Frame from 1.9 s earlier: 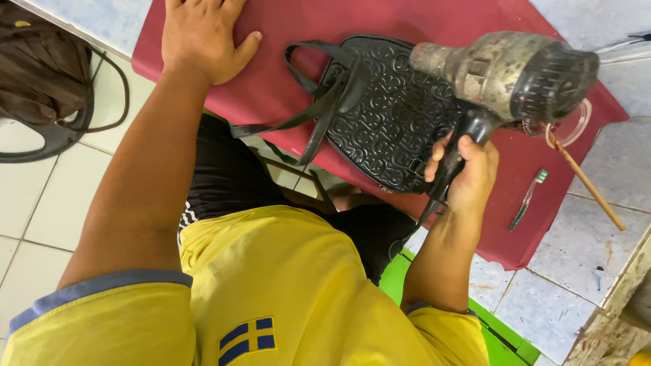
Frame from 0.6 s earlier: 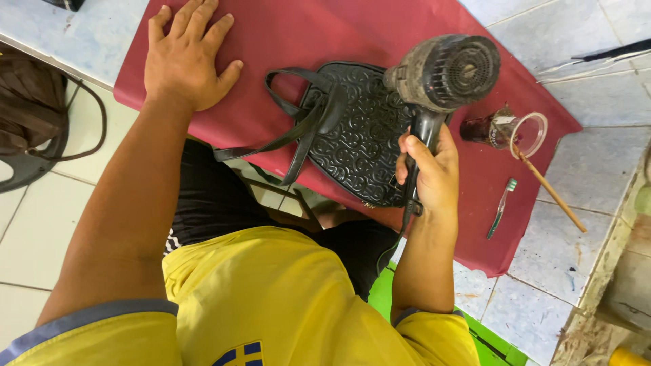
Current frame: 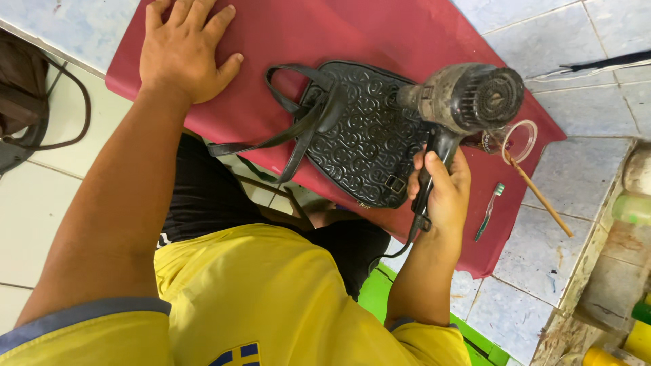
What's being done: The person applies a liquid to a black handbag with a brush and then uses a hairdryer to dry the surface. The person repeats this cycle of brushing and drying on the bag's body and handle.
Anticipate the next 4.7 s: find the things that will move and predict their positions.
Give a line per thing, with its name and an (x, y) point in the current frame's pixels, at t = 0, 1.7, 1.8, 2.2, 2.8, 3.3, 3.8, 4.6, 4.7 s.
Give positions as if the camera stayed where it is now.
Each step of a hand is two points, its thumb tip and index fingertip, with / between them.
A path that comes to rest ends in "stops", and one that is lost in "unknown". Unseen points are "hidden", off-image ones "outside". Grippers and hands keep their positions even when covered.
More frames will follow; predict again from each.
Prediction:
worn grey and black hair dryer: (460, 100) (416, 165) (416, 156) (446, 96) (430, 99) (401, 154) (434, 156) (458, 71) (454, 67)
right hand: (427, 152)/(428, 153) (415, 222)/(401, 210) (414, 210)/(400, 200) (434, 152)/(418, 147) (419, 157)/(408, 154) (403, 213)/(390, 199) (432, 213)/(421, 202) (446, 124)/(427, 127) (443, 121)/(424, 125)

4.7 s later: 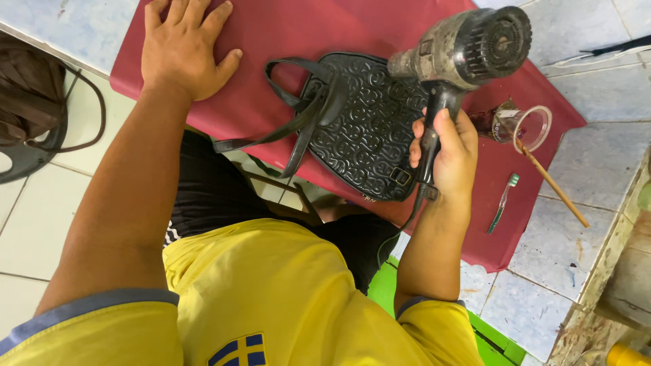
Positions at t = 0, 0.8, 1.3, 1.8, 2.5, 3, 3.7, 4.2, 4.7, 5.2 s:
worn grey and black hair dryer: (458, 53) (410, 155) (415, 179) (471, 236) (474, 179) (479, 178) stops
long wooden paintbrush: (549, 181) (549, 181) (549, 181) (549, 181) (549, 181) (549, 181) (561, 181) (565, 207) (443, 161) (449, 141)
right hand: (445, 110)/(427, 115) (411, 211)/(400, 202) (417, 235)/(405, 223) (449, 279)/(437, 260) (450, 200)/(464, 214) (494, 189)/(524, 204) (558, 164)/(553, 159) (568, 198)/(565, 191) (441, 152)/(437, 147) (441, 128)/(431, 126)

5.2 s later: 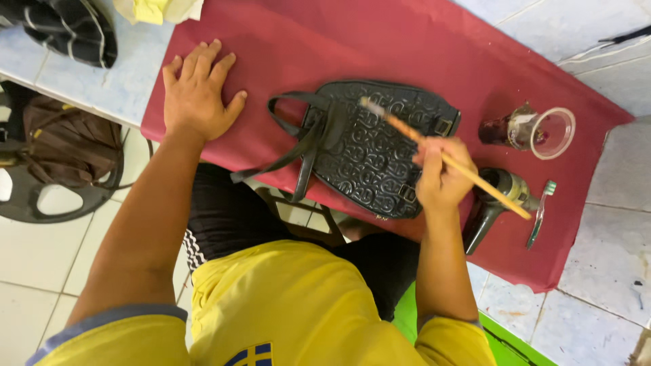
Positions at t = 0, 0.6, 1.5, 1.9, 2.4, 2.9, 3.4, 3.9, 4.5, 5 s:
long wooden paintbrush: (444, 158) (427, 180) (418, 222) (399, 210) (416, 213) (429, 145) (423, 130) (439, 143) (431, 136) (433, 144)
right hand: (435, 145)/(425, 143) (416, 168)/(406, 173) (402, 206)/(393, 205) (389, 200)/(381, 201) (405, 201)/(397, 201) (421, 136)/(411, 135) (416, 123)/(405, 122) (423, 131)/(413, 135) (416, 122)/(409, 122) (418, 130)/(407, 132)

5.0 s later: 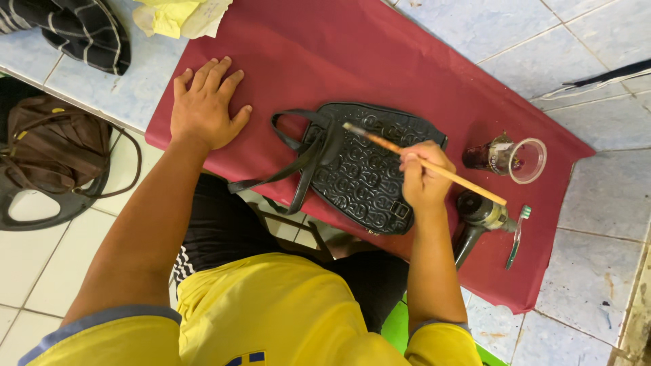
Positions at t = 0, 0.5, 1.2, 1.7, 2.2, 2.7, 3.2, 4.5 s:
long wooden paintbrush: (424, 164) (406, 141) (401, 121) (417, 120) (407, 123) (430, 137) (422, 187) (390, 245)
right hand: (411, 151)/(401, 152) (394, 133)/(386, 134) (382, 117)/(376, 118) (393, 114)/(388, 116) (389, 117)/(383, 118) (407, 127)/(401, 131) (408, 176)/(401, 179) (379, 234)/(373, 233)

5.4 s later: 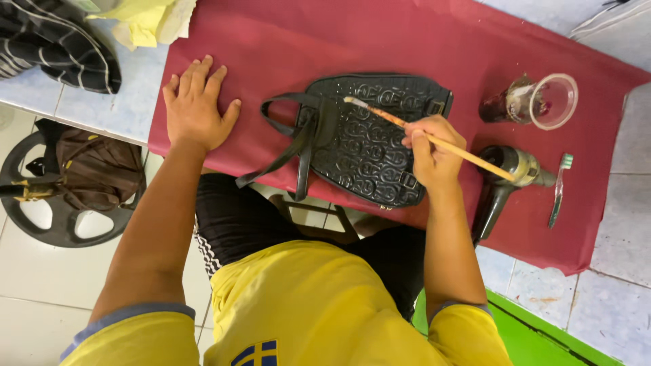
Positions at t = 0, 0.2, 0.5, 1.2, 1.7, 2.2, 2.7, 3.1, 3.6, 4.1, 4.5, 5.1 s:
long wooden paintbrush: (429, 138) (425, 121) (423, 123) (400, 106) (414, 174) (400, 215) (405, 213) (383, 200) (368, 192) (389, 194) (387, 199) (410, 217)
black handbag shoulder straps: (298, 144) (298, 144) (298, 144) (298, 144) (298, 144) (298, 144) (285, 143) (252, 119) stops
left hand: (237, 103)/(223, 69) (238, 103)/(223, 70) (238, 103)/(224, 70) (239, 103)/(224, 72) (238, 104)/(223, 70) (281, 149)/(264, 123) (279, 168)/(277, 137) (258, 128)/(254, 96) stops
right hand: (419, 129)/(408, 132) (414, 112)/(404, 115) (407, 113)/(398, 115) (384, 96)/(380, 100) (395, 160)/(389, 165) (385, 202)/(378, 203) (389, 201)/(381, 202) (368, 188)/(360, 189) (353, 183)/(346, 183) (368, 183)/(360, 185) (375, 185)/(368, 187) (388, 204)/(382, 207)

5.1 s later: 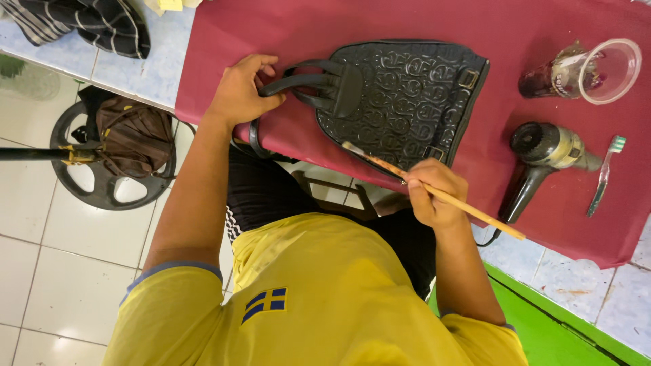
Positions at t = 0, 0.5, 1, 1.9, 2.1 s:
long wooden paintbrush: (433, 190) (435, 176) (463, 83) (424, 48) (423, 47)
right hand: (410, 176)/(404, 179) (411, 162)/(406, 168) (446, 68)/(437, 74) (405, 43)/(398, 48) (403, 41)/(397, 46)

